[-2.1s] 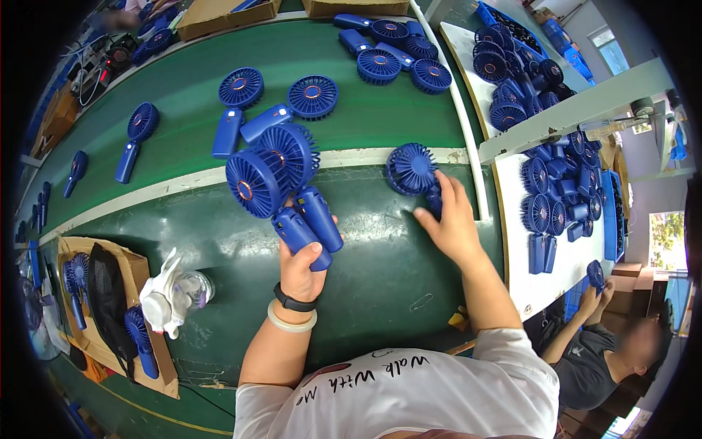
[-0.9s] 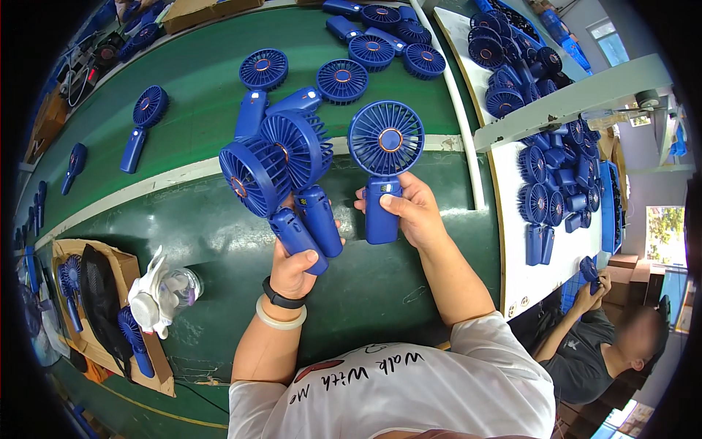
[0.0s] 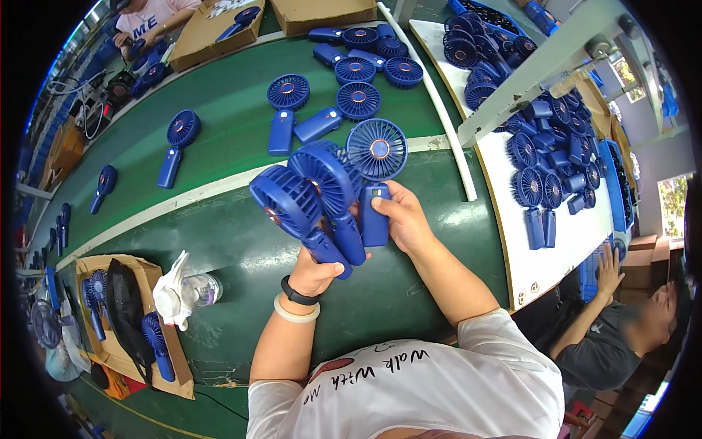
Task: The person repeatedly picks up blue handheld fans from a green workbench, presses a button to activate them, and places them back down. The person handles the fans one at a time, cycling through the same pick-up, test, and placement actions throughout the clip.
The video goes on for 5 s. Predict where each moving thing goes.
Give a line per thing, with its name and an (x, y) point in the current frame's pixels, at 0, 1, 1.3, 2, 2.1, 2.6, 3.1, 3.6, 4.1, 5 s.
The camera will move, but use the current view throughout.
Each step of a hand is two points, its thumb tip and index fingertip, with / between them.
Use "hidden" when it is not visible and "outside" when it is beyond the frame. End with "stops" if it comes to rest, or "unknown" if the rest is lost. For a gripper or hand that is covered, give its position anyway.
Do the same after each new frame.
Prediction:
pair of blue handheld fans: (316, 209) (387, 220) (467, 198) (529, 197) (533, 199) (597, 216) (582, 186) (561, 230) (561, 230) hidden
blue handheld fan: (376, 176) (465, 176) (447, 148) (502, 176) (508, 178) (578, 207) (561, 180) (549, 214) (549, 214) hidden
blue handheld fan: (285, 109) (285, 109) (285, 109) (300, 106) (281, 114) (226, 233) (222, 256) (222, 256) (229, 252) (404, 205)
blue handheld fan: (342, 111) (342, 111) (342, 111) (366, 106) (348, 115) (284, 212) (282, 210) (268, 212) (258, 248) (310, 188)
left hand: (346, 267)/(340, 207) (385, 287)/(370, 212) (416, 266)/(397, 211) (352, 136)/(324, 123) (331, 147)/(304, 134) (276, 263)/(249, 259) (298, 244)/(270, 224) (257, 260)/(282, 231) (285, 297)/(275, 239) (325, 210)/(313, 189)
right hand: (372, 201)/(365, 185) (412, 203)/(404, 180) (419, 254)/(404, 197) (513, 217)/(451, 175) (515, 216)/(452, 175) (590, 210)/(588, 207) (581, 200)/(576, 205) (441, 196)/(438, 189) (268, 272)/(251, 260) (433, 229)/(440, 198)

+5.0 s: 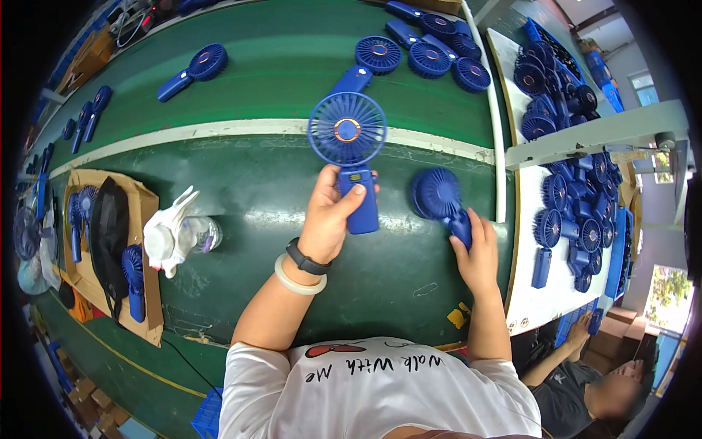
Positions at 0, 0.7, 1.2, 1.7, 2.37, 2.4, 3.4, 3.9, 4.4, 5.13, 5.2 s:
blue handheld fan: (444, 206) (375, 129) (385, 128) (354, 127) (365, 131) (363, 131) (351, 140) (344, 139) (354, 137) (544, 259) (549, 256)
blue handheld fan: (351, 157) (295, 154) (306, 154) (309, 152) (393, 184) (392, 185) (313, 159) (307, 168) (345, 183) (531, 265) (537, 261)
blue handheld fan: (367, 65) (367, 65) (367, 65) (367, 65) (416, 90) (414, 93) (400, 119) (398, 124) (383, 99) (557, 251) (562, 250)
blue handheld fan: (195, 70) (195, 70) (195, 70) (195, 70) (195, 70) (195, 70) (195, 70) (195, 70) (195, 70) (335, 58) (340, 56)
left hand: (364, 186)/(355, 159) (351, 201)/(339, 181) (355, 209)/(343, 175) (357, 205)/(338, 154) (358, 202)/(359, 179) (357, 202)/(359, 179) (325, 221)/(341, 160) (354, 223)/(346, 169) (384, 226)/(377, 189) (309, 80)/(305, 57) (318, 83)/(309, 62)
right hand: (455, 237)/(472, 209) (382, 156)/(374, 143) (382, 159)/(377, 139) (367, 172)/(359, 142) (430, 124)/(408, 104) (439, 133)/(410, 112) (396, 150)/(393, 131) (391, 154)/(390, 136) (370, 229)/(383, 145) (521, 285)/(551, 272) (526, 279)/(556, 270)

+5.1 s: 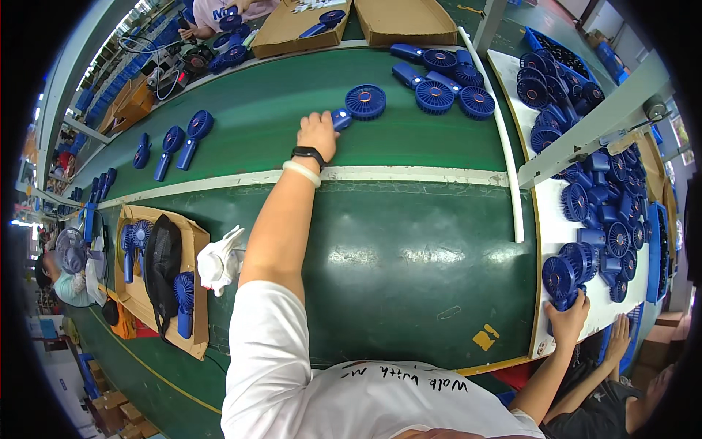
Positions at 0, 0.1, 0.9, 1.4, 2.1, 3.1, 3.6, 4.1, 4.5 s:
blue handheld fan: (573, 274) (578, 270) (590, 259) (590, 259) (590, 259) hidden hidden hidden hidden
blue handheld fan: (560, 283) (567, 278) (575, 261) (575, 261) (575, 261) hidden hidden hidden hidden
blue handheld fan: (584, 264) (589, 262) (603, 255) (603, 255) (603, 255) hidden hidden hidden hidden
blue handheld fan: (351, 111) (354, 109) (370, 168) (352, 166) (346, 162) (351, 170) (355, 174) (357, 180) (352, 181)
blue handheld fan: (426, 89) (426, 89) (426, 89) (437, 97) (402, 132) (429, 176) (420, 179) (419, 180) (389, 187)
left hand: (335, 131)/(329, 111) (343, 133)/(333, 115) (382, 213)/(382, 185) (379, 210)/(379, 193) (375, 210)/(372, 189) (368, 208)/(367, 190) (371, 215)/(373, 197) (355, 212)/(374, 198) (351, 214)/(374, 198)
right hand: (552, 305)/(582, 287) (557, 298)/(587, 284) (534, 263)/(538, 249) (435, 121)/(436, 97) (407, 156)/(411, 122) (432, 190)/(407, 180) (410, 197)/(409, 177) (408, 198)/(407, 181) (393, 222)/(394, 188)

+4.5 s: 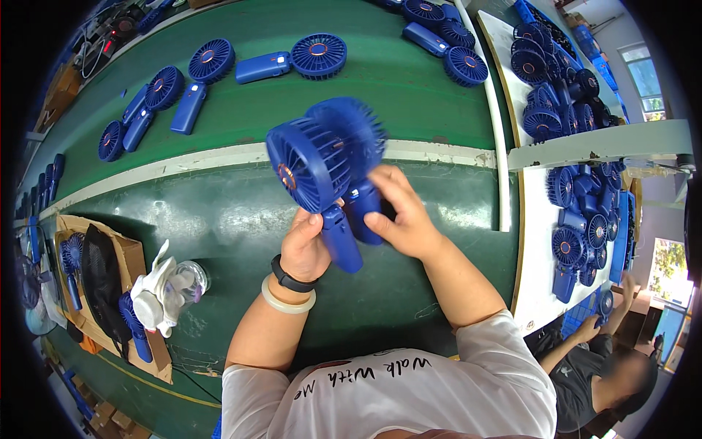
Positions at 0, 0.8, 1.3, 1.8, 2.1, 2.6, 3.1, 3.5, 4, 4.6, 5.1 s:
blue handheld fan: (319, 192) (330, 207) (304, 184) (306, 182) (303, 183) (303, 185) (312, 189) (301, 189) (305, 192) (307, 198) (315, 206)
blue handheld fan: (353, 162) (365, 168) (332, 170) (333, 168) (329, 164) (329, 169) (345, 179) (337, 173) (347, 173) (348, 176) (351, 177)
blue handheld fan: (298, 60) (298, 60) (298, 60) (358, 59) (391, 58) (404, 54) (409, 155) (416, 154) (408, 156) (408, 157) (393, 158)
left hand: (311, 213)/(338, 186) (332, 229)/(348, 193) (289, 191)/(320, 188) (299, 194)/(330, 191) (296, 195)/(325, 190) (298, 199)/(328, 192) (306, 196)/(334, 179) (285, 201)/(324, 167) (284, 209)/(334, 176) (301, 218)/(340, 178) (316, 231)/(339, 172)
right hand: (365, 217)/(365, 172) (367, 207)/(369, 172) (375, 186)/(369, 175) (370, 84)/(387, 43) (401, 65)/(398, 48) (411, 80)/(430, 62) (434, 177)/(394, 152) (426, 179)/(392, 158) (390, 184)/(386, 160) (388, 186)/(386, 162) (379, 195)/(379, 166)

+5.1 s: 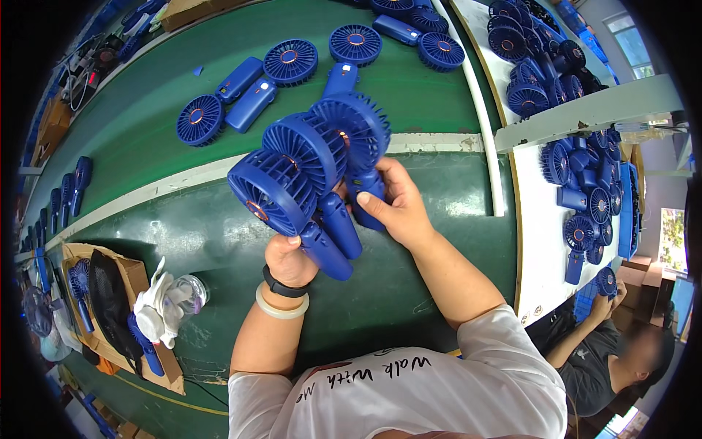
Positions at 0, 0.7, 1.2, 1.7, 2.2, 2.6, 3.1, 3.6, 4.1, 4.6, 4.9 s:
blue handheld fan: (291, 211) (334, 225) (412, 172) (414, 169) (411, 164) (484, 221) (544, 240) (551, 233) stops
blue handheld fan: (318, 179) (319, 170) (372, 155) (374, 153) (373, 152) (450, 181) (557, 215) (557, 209) stops
blue handheld fan: (358, 154) (301, 129) (332, 156) (331, 157) (336, 156) (421, 162) (570, 208) stops
blue handheld fan: (215, 105) (215, 105) (215, 105) (215, 105) (215, 105) (215, 105) (215, 105) (215, 105) (215, 105) (215, 105) (316, 88)
blue handheld fan: (276, 79) (276, 79) (276, 79) (276, 79) (276, 79) (276, 79) (276, 79) (276, 79) (346, 101) (332, 155) (304, 148)
left hand: (295, 235)/(317, 174) (339, 255)/(339, 196) (354, 235)/(329, 173) (360, 244)/(328, 175) (350, 238)/(324, 176) (342, 218)/(328, 180) (359, 222)/(358, 200) (348, 221)/(334, 185) (316, 214)/(277, 182) (314, 214)/(322, 181) (285, 198)/(318, 177)
right hand: (359, 193)/(358, 163) (331, 276)/(340, 175) (432, 195)/(355, 175) (445, 183)/(357, 169) (441, 166)/(357, 164) (472, 277)/(444, 202) (538, 256)/(564, 232) (413, 169)/(422, 123) (373, 123)/(378, 73) (420, 96)/(424, 47) (351, 106)/(340, 67)

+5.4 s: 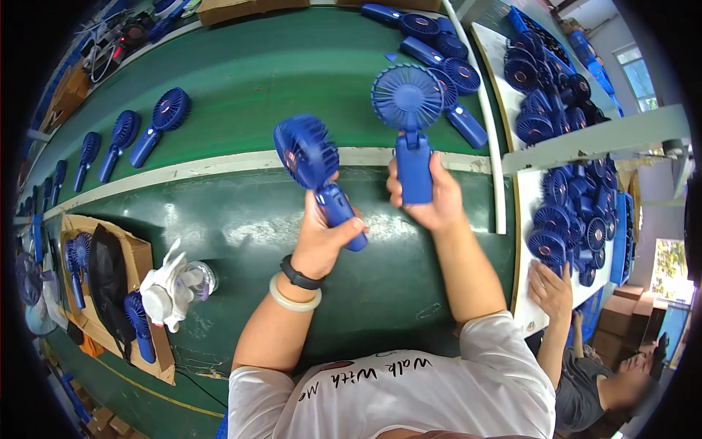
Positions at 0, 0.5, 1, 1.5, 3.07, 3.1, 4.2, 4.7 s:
blue handheld fan: (453, 106) (453, 106) (453, 106) (453, 106) (453, 106) (453, 106) (423, 144) (412, 157)
blue handheld fan: (410, 127) (410, 141) (412, 142) (417, 140) (395, 159) (385, 161) (354, 160) (345, 163)
blue handheld fan: (319, 178) (336, 178) (336, 175) (334, 174) (329, 179) (329, 178) (319, 175) (320, 175)
left hand: (359, 216)/(337, 173) (347, 207)/(344, 180) (350, 208)/(346, 179) (351, 210)/(341, 176) (364, 237)/(353, 184) (363, 237)/(353, 182) (342, 227)/(343, 171) (336, 228)/(334, 174)
right hand: (440, 151)/(401, 137) (443, 162)/(399, 150) (449, 163)/(398, 154) (441, 163)/(405, 150) (385, 192)/(381, 169) (379, 196)/(376, 172) (455, 164)/(411, 152) (408, 181)/(399, 166)

